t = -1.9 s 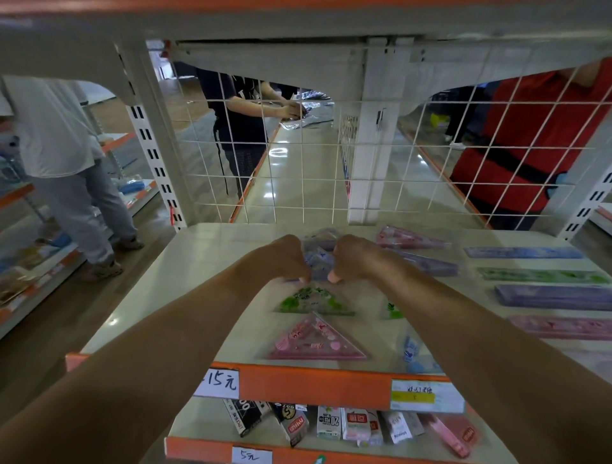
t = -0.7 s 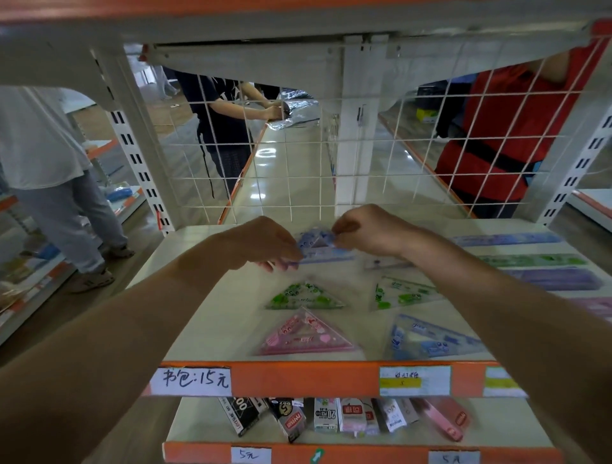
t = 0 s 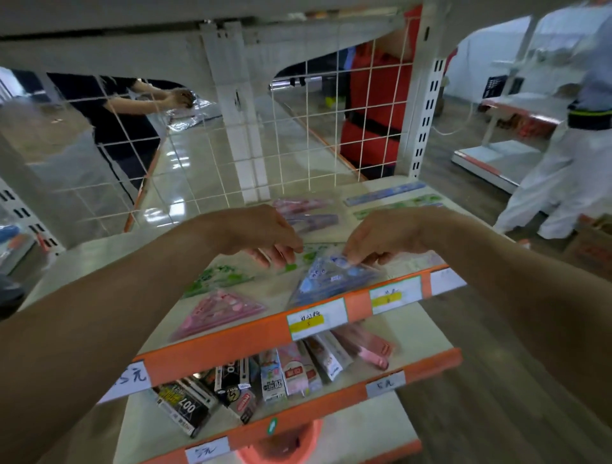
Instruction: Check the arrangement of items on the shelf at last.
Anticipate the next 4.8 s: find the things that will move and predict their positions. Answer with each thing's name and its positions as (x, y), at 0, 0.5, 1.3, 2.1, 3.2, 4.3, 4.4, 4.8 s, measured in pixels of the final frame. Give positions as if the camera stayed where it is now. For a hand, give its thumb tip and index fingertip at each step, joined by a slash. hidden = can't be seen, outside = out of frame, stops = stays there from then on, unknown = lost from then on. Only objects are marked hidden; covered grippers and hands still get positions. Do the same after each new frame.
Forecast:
blue triangle ruler pack: (325, 275) (328, 276) (320, 266) (310, 248) (211, 245) (215, 252) stops
left hand: (301, 243)/(302, 252) (301, 252)/(299, 259) (303, 253)/(301, 259) (300, 248)/(296, 253) (194, 250)/(194, 250) (207, 223)/(195, 229) (214, 232)/(202, 231) (214, 232)/(205, 226)
right hand: (349, 263)/(347, 264) (340, 262)/(348, 261) (335, 252)/(330, 257) (328, 240)/(327, 243) (232, 236)/(224, 239) (221, 220)/(243, 215) (224, 229)/(241, 216) (226, 230)/(239, 214)

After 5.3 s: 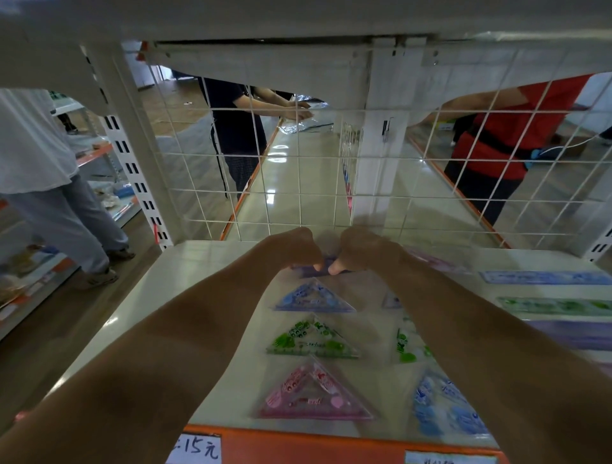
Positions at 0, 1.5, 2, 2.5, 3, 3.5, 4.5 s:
purple triangle ruler pack: (326, 260) (317, 239) (317, 237) (309, 253) (304, 255) (310, 253) (311, 252)
left hand: (319, 267)/(310, 258) (319, 246)/(306, 237) (313, 246)/(303, 232) (292, 262)/(296, 250) (284, 250)/(290, 259) (289, 255)/(296, 251) (300, 251)/(306, 248)
right hand: (327, 273)/(341, 254) (326, 249)/(331, 240) (328, 244)/(333, 232) (324, 256)/(321, 259) (325, 251)/(303, 251) (329, 262)/(325, 258) (325, 252)/(327, 260)

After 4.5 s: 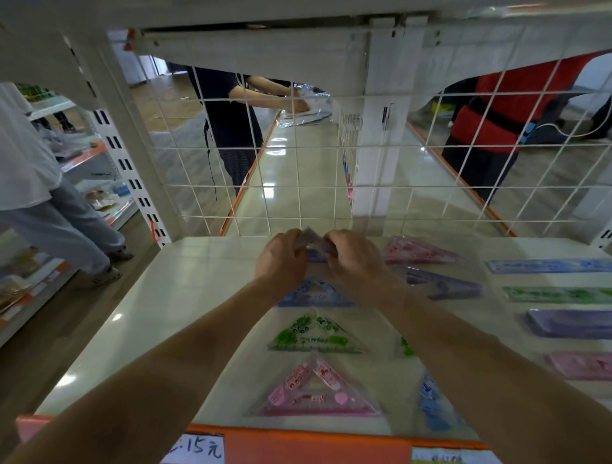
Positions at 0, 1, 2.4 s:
left hand: (300, 246)/(306, 242) (296, 248)/(293, 253) (301, 256)/(295, 243)
right hand: (326, 245)/(328, 254) (335, 241)/(332, 253) (328, 255)/(322, 238)

